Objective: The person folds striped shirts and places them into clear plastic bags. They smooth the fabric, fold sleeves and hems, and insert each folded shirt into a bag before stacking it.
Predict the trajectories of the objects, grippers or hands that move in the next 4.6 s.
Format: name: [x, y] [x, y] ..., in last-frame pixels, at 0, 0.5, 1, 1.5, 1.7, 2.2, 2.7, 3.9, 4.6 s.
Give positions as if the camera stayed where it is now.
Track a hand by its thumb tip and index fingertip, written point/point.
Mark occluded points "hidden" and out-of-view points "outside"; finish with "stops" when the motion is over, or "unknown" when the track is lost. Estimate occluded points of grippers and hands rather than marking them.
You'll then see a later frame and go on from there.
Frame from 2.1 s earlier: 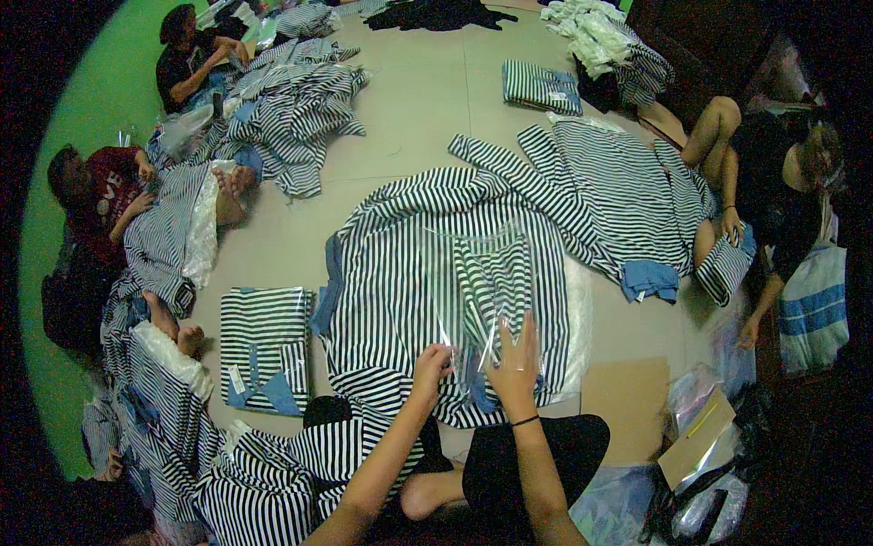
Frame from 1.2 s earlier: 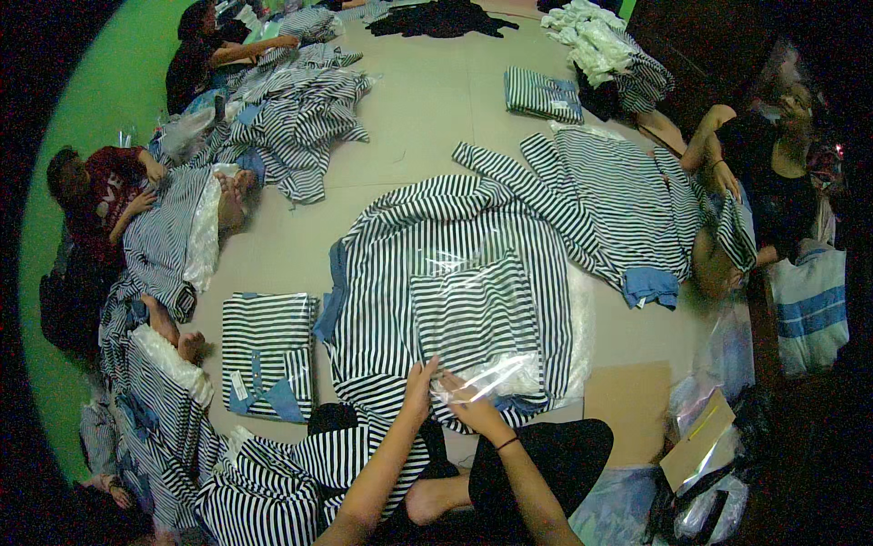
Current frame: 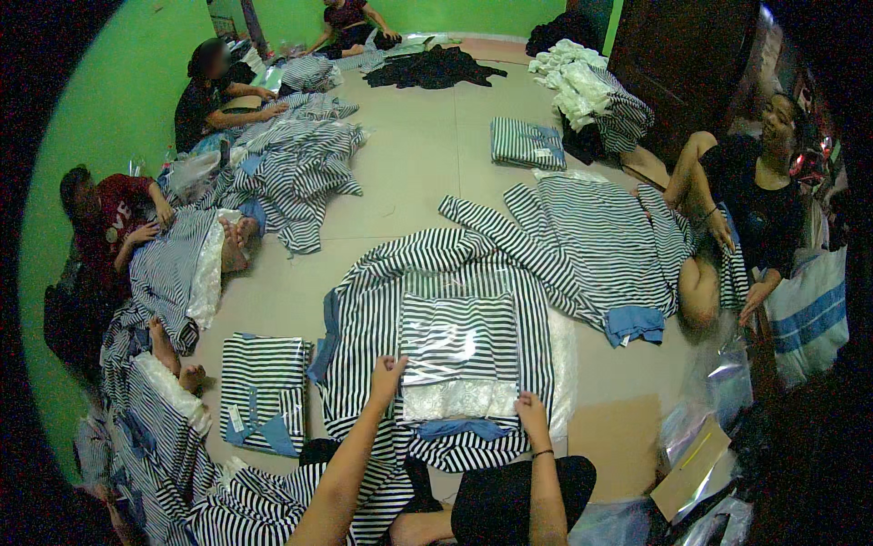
folded striped shirt in clear plastic bag: [460, 354] [453, 342] [455, 342] [454, 341] [454, 344] [455, 345] [454, 344] [454, 345] [439, 319]
left hand: [403, 358]/[394, 359] [393, 376]/[376, 374] [426, 419]/[430, 410] [420, 414]/[424, 407] [410, 412]/[414, 407] [411, 421]/[414, 415] [399, 416]/[397, 409] [388, 397]/[389, 399] [346, 304]/[355, 314]
right hand: [515, 400]/[521, 391] [516, 401]/[522, 392] [481, 421]/[486, 409] [489, 417]/[486, 410] [495, 419]/[492, 409] [496, 421]/[495, 419] [499, 425]/[501, 421] [513, 405]/[512, 400] [542, 331]/[538, 336]

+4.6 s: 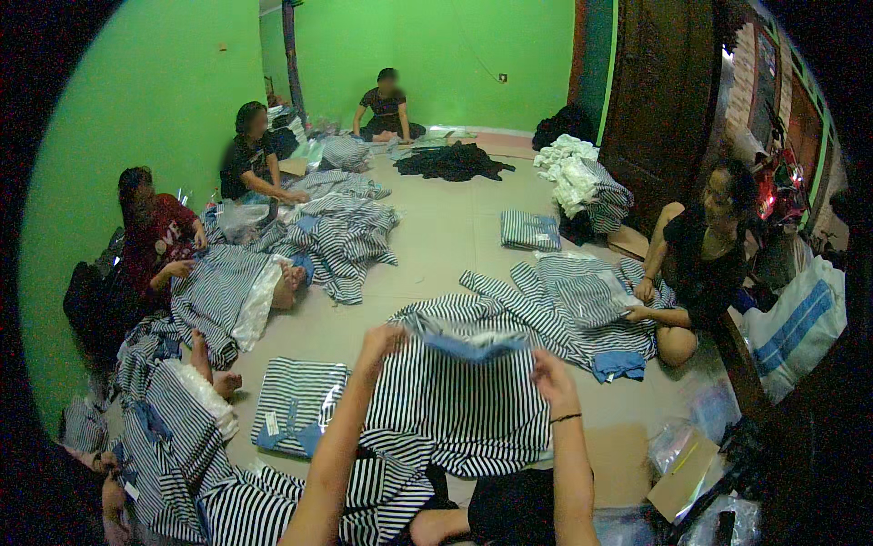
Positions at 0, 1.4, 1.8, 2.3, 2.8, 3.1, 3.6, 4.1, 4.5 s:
folded striped shirt in clear plastic bag: [467, 341] [468, 369] stops
left hand: [398, 328]/[404, 337] [434, 421]/[434, 417] [441, 433]/[438, 430] [439, 428]/[442, 422] [434, 441]/[434, 433] [446, 425]/[449, 425] [474, 442]/[461, 422] [476, 439]/[461, 418] [477, 458]/[466, 439]
right hand: [539, 350]/[536, 354] [489, 443]/[486, 436] [485, 438]/[480, 424] [490, 438]/[487, 424] [489, 441]/[489, 426] [464, 436]/[466, 415] [468, 404]/[465, 389] [467, 415]/[465, 407] [465, 418]/[461, 409]

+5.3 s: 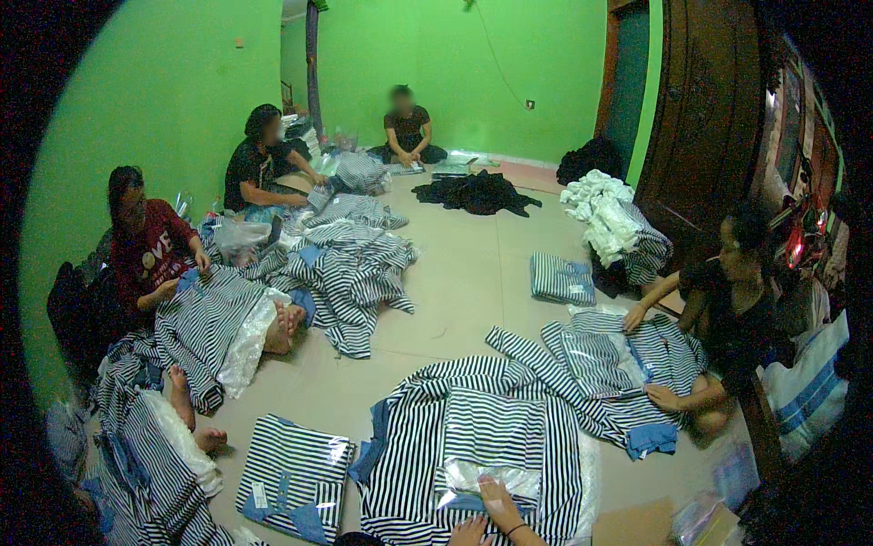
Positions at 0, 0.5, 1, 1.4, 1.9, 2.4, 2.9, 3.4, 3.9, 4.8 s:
left hand: [494, 534]/[487, 519] [442, 495]/[428, 487] [431, 484]/[429, 488] [436, 471]/[431, 473] [428, 488]/[428, 492] [428, 498]/[430, 502] [431, 501]/[429, 506] [427, 494]/[430, 498] [414, 487]/[416, 476] [422, 497]/[427, 492]
right hand: [484, 501]/[478, 483] [494, 528]/[497, 513] [530, 496]/[544, 485] [534, 478]/[541, 472] [547, 504]/[548, 497] [446, 508]/[446, 503] [435, 504]/[437, 504] [550, 516]/[558, 516] [613, 530]/[617, 531] [544, 502]/[538, 497]

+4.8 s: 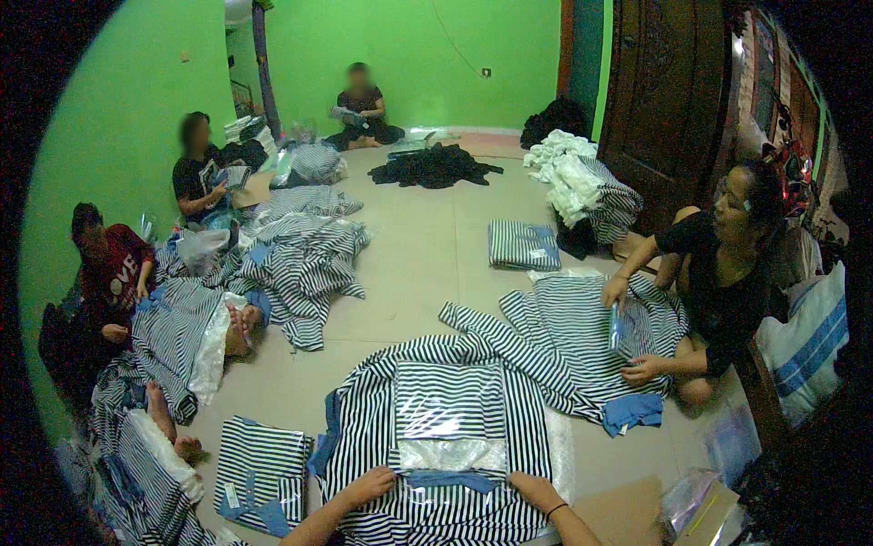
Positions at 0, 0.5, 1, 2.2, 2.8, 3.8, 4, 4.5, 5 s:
folded striped shirt in clear plastic bag: [450, 420] [450, 430] [450, 441] [448, 438] [452, 436] [443, 489] [446, 484] stops
left hand: [388, 487]/[393, 481] [390, 483]/[389, 478] [385, 476]/[384, 481] [410, 493]/[413, 474] [419, 499]/[424, 474] [402, 433]/[377, 414] [435, 481]/[426, 460] unknown
right hand: [517, 486]/[511, 481] [509, 494]/[505, 488] [511, 483]/[515, 486] [454, 502]/[442, 483] [470, 502]/[460, 481] [481, 437]/[488, 423] [451, 486]/[464, 464] stops

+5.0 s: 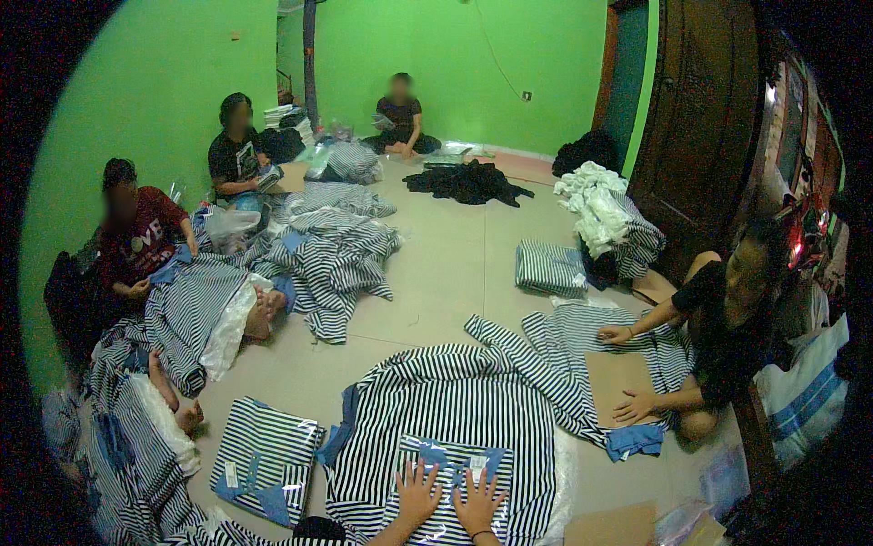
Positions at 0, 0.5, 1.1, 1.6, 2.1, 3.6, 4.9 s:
folded striped shirt in clear plastic bag: [452, 487] [450, 490] [455, 504] [304, 451] [281, 464] [263, 453] [264, 452]
striped shirt with blue collar and lace hem: [447, 415] [447, 415] [447, 415] [447, 415] [447, 415] [447, 415] [449, 448]
left hand: [441, 488]/[436, 467] [424, 512]/[411, 490] [409, 497]/[407, 497] [250, 436]/[248, 427] [238, 462]/[232, 460] [278, 438]/[269, 417] [391, 530]/[387, 508]
right hand: [455, 492]/[469, 473] [475, 517]/[491, 497] [517, 509]/[515, 506] [373, 486]/[385, 464] [310, 496]/[328, 477] [281, 460]/[281, 435] [526, 522]/[527, 513]

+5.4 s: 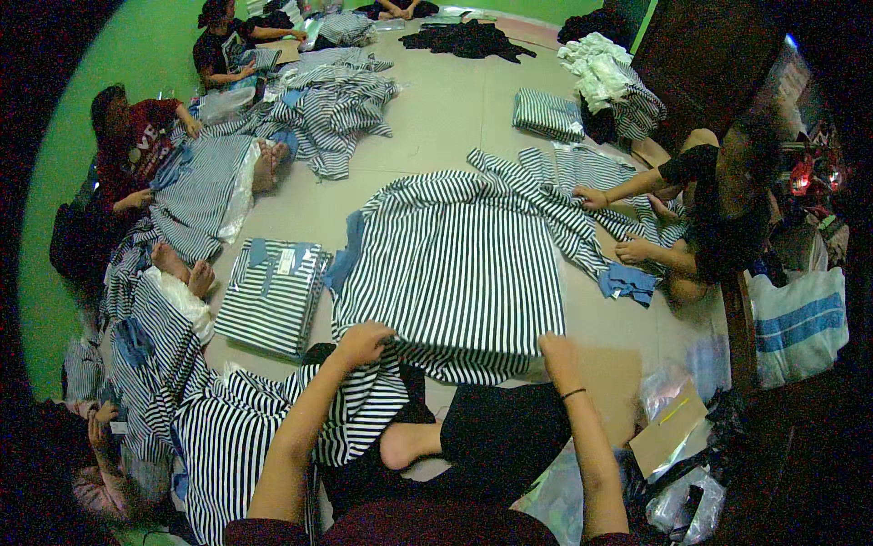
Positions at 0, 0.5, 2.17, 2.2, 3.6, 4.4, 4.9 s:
left hand: [381, 347]/[392, 335] [376, 271]/[372, 267] [396, 209]/[385, 190] [405, 219]/[396, 199] [450, 403]/[465, 383] [454, 405]/[469, 384] [454, 405]/[462, 387]
right hand: [544, 349]/[542, 349] [542, 306]/[545, 302] [543, 240]/[549, 225] [536, 245]/[542, 228] [563, 403]/[570, 392] [563, 413]/[567, 407] [562, 403]/[566, 398]

